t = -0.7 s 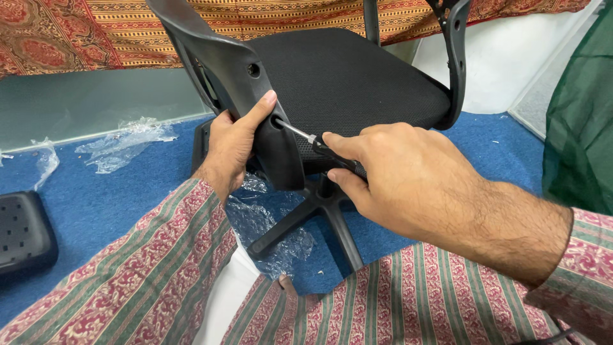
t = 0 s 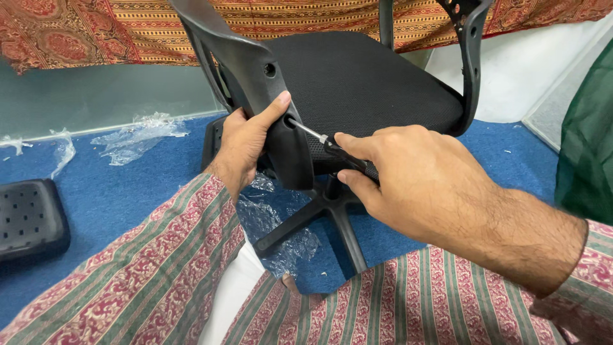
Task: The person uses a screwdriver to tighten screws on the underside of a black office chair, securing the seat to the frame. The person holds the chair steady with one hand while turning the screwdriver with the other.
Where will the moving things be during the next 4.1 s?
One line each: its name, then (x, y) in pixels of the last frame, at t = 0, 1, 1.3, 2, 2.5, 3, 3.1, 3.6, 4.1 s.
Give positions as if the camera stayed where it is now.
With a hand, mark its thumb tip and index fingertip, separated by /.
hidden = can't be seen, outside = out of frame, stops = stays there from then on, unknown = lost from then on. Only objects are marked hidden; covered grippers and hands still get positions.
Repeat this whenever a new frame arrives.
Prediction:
black-handled screwdriver: (344, 155) (345, 154) (344, 156) (357, 155) (350, 151) (356, 155) (354, 156) (350, 153) (364, 157)
left hand: (284, 96)/(277, 103) (286, 97)/(277, 105) (285, 97)/(277, 103) (286, 97)/(279, 100) (284, 97)/(278, 99) (283, 97)/(278, 99) (283, 97)/(278, 100) (282, 99)/(278, 100) (269, 112)/(249, 117)
right hand: (346, 183)/(351, 145) (346, 184)/(350, 144) (343, 181)/(347, 140) (358, 177)/(358, 148) (347, 171)/(349, 144) (349, 168)/(345, 137) (359, 177)/(359, 151) (352, 171)/(351, 144) (372, 175)/(369, 151)

